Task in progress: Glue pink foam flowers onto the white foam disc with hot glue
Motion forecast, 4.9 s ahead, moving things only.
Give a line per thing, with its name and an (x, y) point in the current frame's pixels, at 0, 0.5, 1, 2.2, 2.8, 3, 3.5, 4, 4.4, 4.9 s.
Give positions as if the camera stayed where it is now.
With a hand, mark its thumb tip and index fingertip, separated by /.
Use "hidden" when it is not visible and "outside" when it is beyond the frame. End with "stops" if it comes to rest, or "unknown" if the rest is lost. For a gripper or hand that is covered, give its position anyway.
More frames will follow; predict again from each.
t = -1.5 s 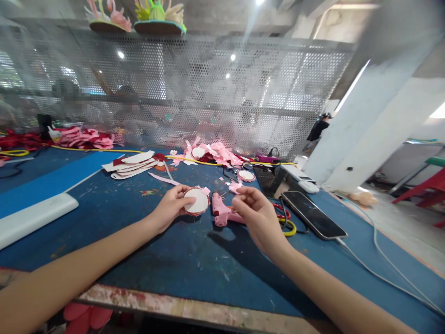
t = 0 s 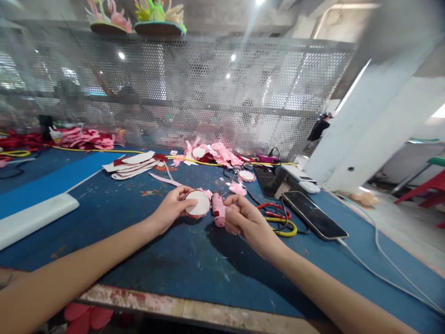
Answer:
white foam disc with red and pink trim: (197, 204) (197, 204) (197, 203) (186, 200) (184, 196) stops
left hand: (201, 201)/(196, 194) (201, 201)/(196, 194) (200, 200)/(195, 193) (186, 196)/(189, 188) (209, 214)/(207, 214) (208, 212)/(205, 216) (204, 207)/(208, 212) (199, 212)/(200, 215) (199, 209)/(199, 213) (200, 207)/(200, 213)
right hand: (227, 206)/(228, 207) (232, 202)/(236, 220) (229, 206)/(232, 220) (239, 224)/(236, 216) (234, 224)/(212, 220) (233, 224)/(209, 217) (230, 217)/(208, 216) (224, 218)/(203, 214) (222, 229)/(199, 210) (221, 237)/(199, 210)

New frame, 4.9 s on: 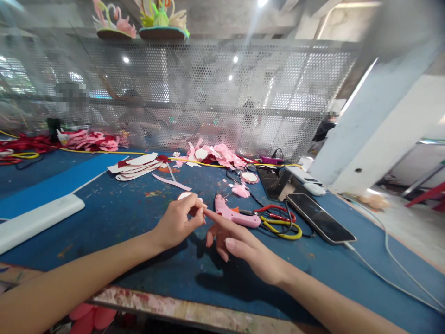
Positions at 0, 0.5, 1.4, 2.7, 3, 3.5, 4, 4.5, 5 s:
left hand: (203, 209)/(203, 215) (208, 216)/(208, 220) (216, 227)/(222, 225) (216, 224)/(219, 229) (215, 220)/(221, 226) (216, 223)/(219, 228) (215, 223)/(216, 227) (215, 224)/(217, 226) (214, 224)/(213, 226)
right hand: (224, 239)/(202, 212) (223, 216)/(220, 232) (217, 222)/(224, 244) (214, 225)/(222, 245) (215, 223)/(223, 243) (213, 224)/(221, 244) (216, 225)/(227, 245) stops

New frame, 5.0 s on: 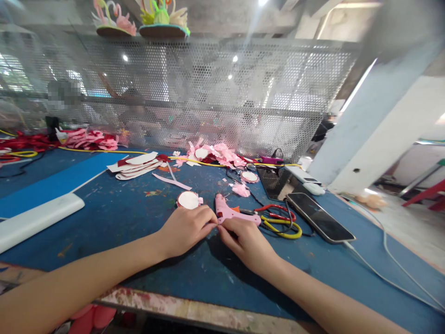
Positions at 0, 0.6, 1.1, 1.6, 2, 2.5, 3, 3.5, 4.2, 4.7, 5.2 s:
white foam disc with red and pink trim: (188, 200) (188, 200) (188, 200) (188, 200) (188, 200) (188, 200) (188, 200) (188, 200) (188, 200) (190, 199) (201, 203)
left hand: (215, 224)/(214, 225) (211, 217)/(210, 221) (215, 222)/(207, 234) (216, 226)/(217, 227) (216, 227)/(217, 229) (212, 228)/(213, 233) (215, 230)/(213, 235) (212, 229)/(210, 236) (211, 235)/(207, 244) (195, 209)/(194, 192) (205, 217)/(208, 190)
right hand: (219, 226)/(229, 242) (219, 222)/(228, 239) (222, 212)/(225, 237) (217, 219)/(222, 242) (216, 222)/(222, 243) (214, 225)/(222, 246) (214, 228)/(220, 249) (212, 230)/(220, 249) (214, 234)/(220, 252) (230, 209)/(235, 225) (230, 214)/(226, 203)

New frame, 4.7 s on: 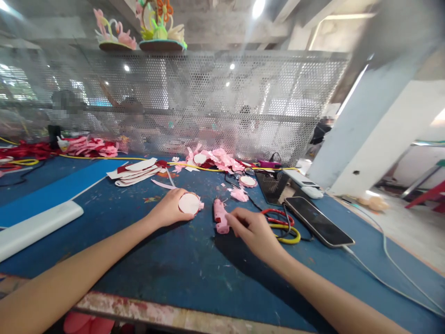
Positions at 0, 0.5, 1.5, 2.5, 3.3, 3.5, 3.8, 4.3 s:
white foam disc with red and pink trim: (189, 204) (199, 208) (207, 222) stops
left hand: (194, 215)/(193, 197) (203, 222)/(206, 195) (212, 240)/(215, 209) stops
right hand: (228, 215)/(233, 230) (228, 219)/(224, 208) (220, 226)/(225, 224) (221, 226)/(227, 220) (222, 230)/(224, 222) stops

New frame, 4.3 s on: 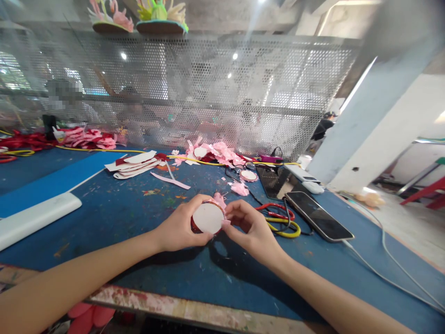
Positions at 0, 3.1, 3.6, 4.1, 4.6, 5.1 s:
white foam disc with red and pink trim: (208, 218) (196, 194) (202, 200) (204, 206) (202, 202) (202, 199)
left hand: (211, 235)/(216, 205) (208, 208)/(201, 185) (212, 217)/(205, 188) (214, 224)/(210, 193) (213, 218)/(208, 191) (213, 215)/(209, 191)

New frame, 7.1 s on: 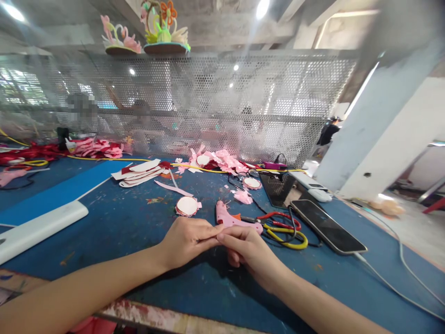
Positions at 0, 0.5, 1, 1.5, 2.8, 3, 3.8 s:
left hand: (219, 240)/(230, 229) (217, 245)/(230, 245) (215, 224)/(212, 229) (215, 216)/(209, 229) (217, 229)/(221, 229) (215, 229)/(223, 226) (217, 235)/(226, 231)
right hand: (216, 233)/(217, 247) (216, 240)/(228, 264) (220, 228)/(222, 236) (220, 229)/(222, 237) (219, 227)/(218, 236) (217, 227)/(218, 238) (221, 229)/(223, 242)

